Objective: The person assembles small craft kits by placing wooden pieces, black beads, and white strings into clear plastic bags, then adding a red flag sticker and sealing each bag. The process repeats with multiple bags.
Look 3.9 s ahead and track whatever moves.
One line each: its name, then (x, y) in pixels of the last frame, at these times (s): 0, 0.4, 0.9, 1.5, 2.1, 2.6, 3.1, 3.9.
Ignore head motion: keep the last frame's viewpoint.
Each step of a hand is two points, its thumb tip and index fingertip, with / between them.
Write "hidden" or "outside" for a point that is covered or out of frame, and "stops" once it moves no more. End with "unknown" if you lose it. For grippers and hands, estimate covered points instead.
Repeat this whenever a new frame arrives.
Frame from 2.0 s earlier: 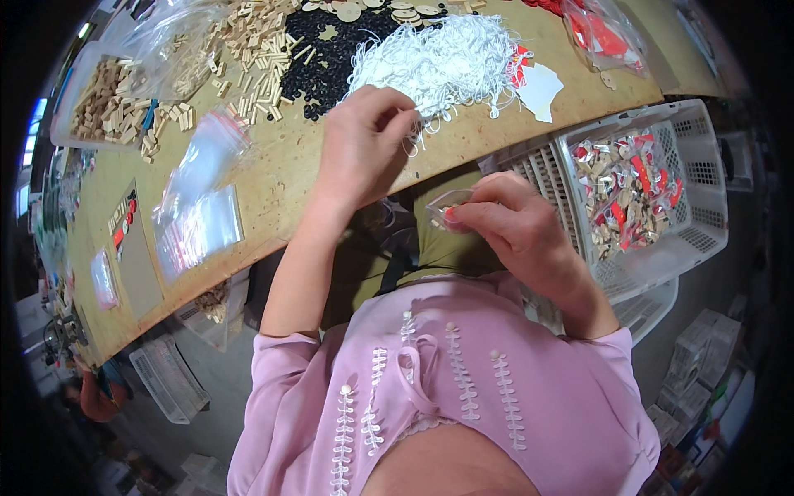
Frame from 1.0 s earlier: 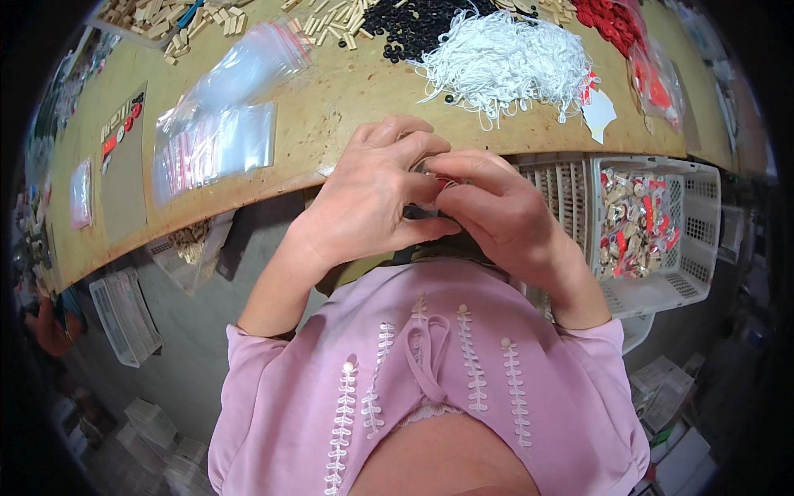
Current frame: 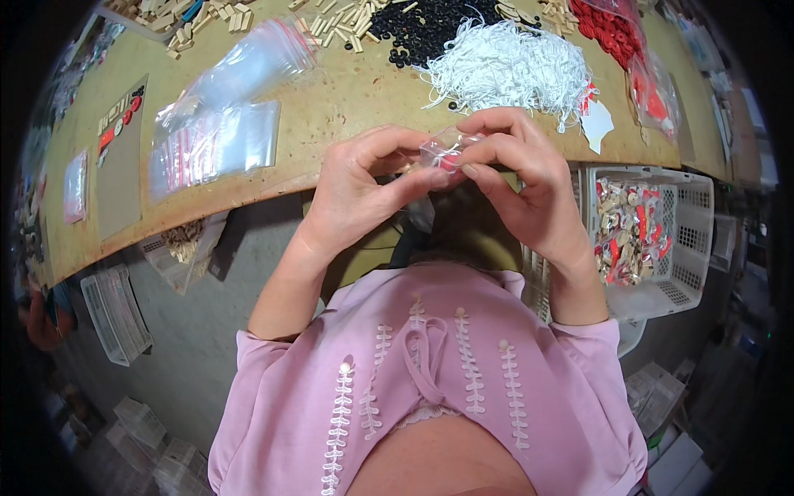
clear zip bag with red flag sticker and craft parts: (444, 156) (438, 175) (439, 162) (441, 171) (475, 146) (603, 197) hidden hidden
white string: (427, 183) (430, 191) (426, 171) (450, 156) (472, 142) hidden hidden hidden
left hand: (432, 176)/(434, 148) (432, 149)/(428, 150) (407, 129)/(410, 142) (427, 153)/(423, 152) (476, 191)/(470, 144) (392, 161)/(387, 166) (246, 61)/(230, 68) (291, 89)/(290, 78)
right hand: (474, 167)/(467, 160) (465, 161)/(462, 155) (479, 144)/(469, 133) (462, 145)/(452, 143) (525, 108)/(509, 104) (592, 194)/(592, 160) (584, 151)/(581, 137) (349, 79)/(346, 90)

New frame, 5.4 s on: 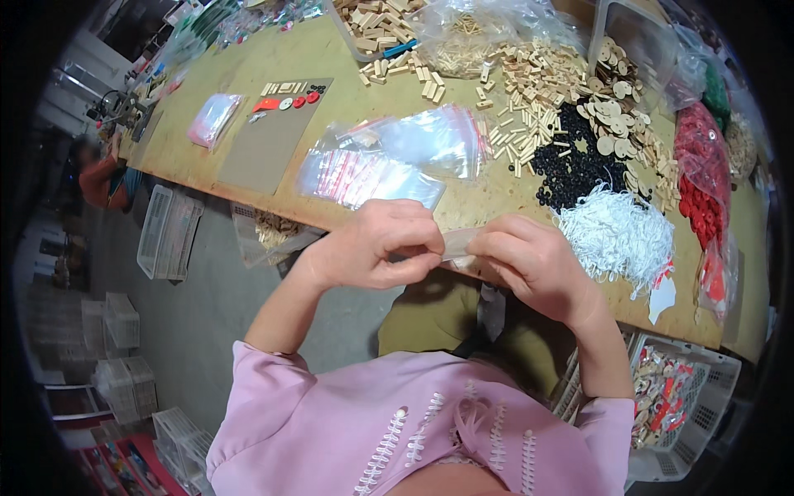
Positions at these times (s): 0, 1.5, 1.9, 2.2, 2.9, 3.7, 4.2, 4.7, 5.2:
clear zip bag: (457, 246) (480, 184) (491, 203) (497, 194) (489, 180) (491, 241) (491, 191) (490, 188) (486, 219)
small rectangular wooden blocks: hidden hidden (501, 221) (495, 209) (496, 196) (494, 260) (498, 213) (495, 203) (489, 223)
thin wooden sticks: hidden hidden hidden hidden hidden (484, 145) (496, 125) (482, 150) hidden
left hand: (434, 261)/(429, 256) (460, 131)/(478, 112) (477, 107)/(470, 88) (468, 99)/(467, 89) (488, 91)/(485, 92) (480, 140)/(475, 135) (498, 114)/(492, 115) (496, 133)/(486, 146) (518, 144)/(520, 140)
right hand: (482, 261)/(477, 248) (494, 176)/(488, 172) (495, 179)/(493, 174) (504, 164)/(499, 158) (510, 173)/(503, 170) (483, 204)/(476, 201) (509, 175)/(503, 170) (511, 172)/(505, 169) (488, 208)/(482, 200)

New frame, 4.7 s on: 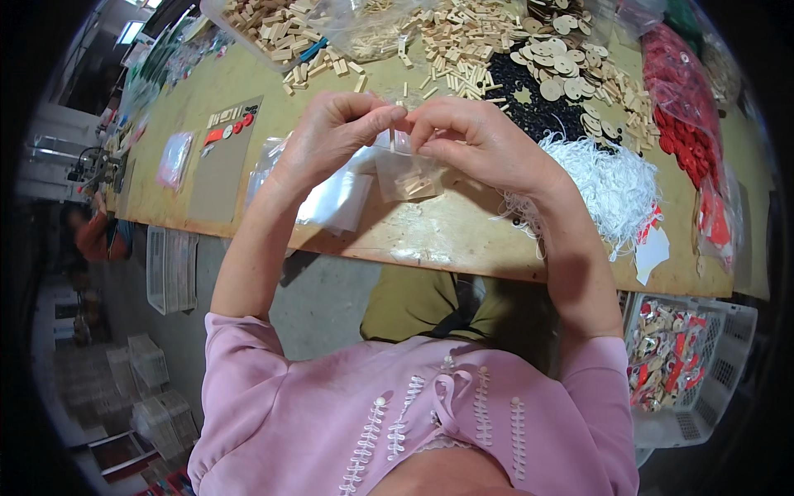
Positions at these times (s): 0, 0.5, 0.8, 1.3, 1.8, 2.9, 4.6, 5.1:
clear zip bag: (408, 172) (403, 208) (419, 287) (473, 310) (462, 303) (447, 302) hidden (438, 305)
small rectangular wooden blocks: (418, 187) (407, 212) (433, 253) (473, 321) (459, 314) (445, 312) hidden (436, 314)
handful of black beads: hidden hidden hidden hidden (498, 116) (512, 122) stops
left hand: (401, 113)/(400, 127) (443, 114)/(447, 108) (517, 139)/(532, 108) (520, 125)/(523, 115) (491, 92)/(519, 98) (501, 102)/(533, 95) (506, 118)/(529, 94) (507, 108)/(532, 98)
right hand: (429, 150)/(422, 148) (402, 197)/(393, 190) (458, 303)/(450, 292) (503, 317)/(501, 315) (493, 305)/(490, 303) (474, 305)/(474, 299) unknown

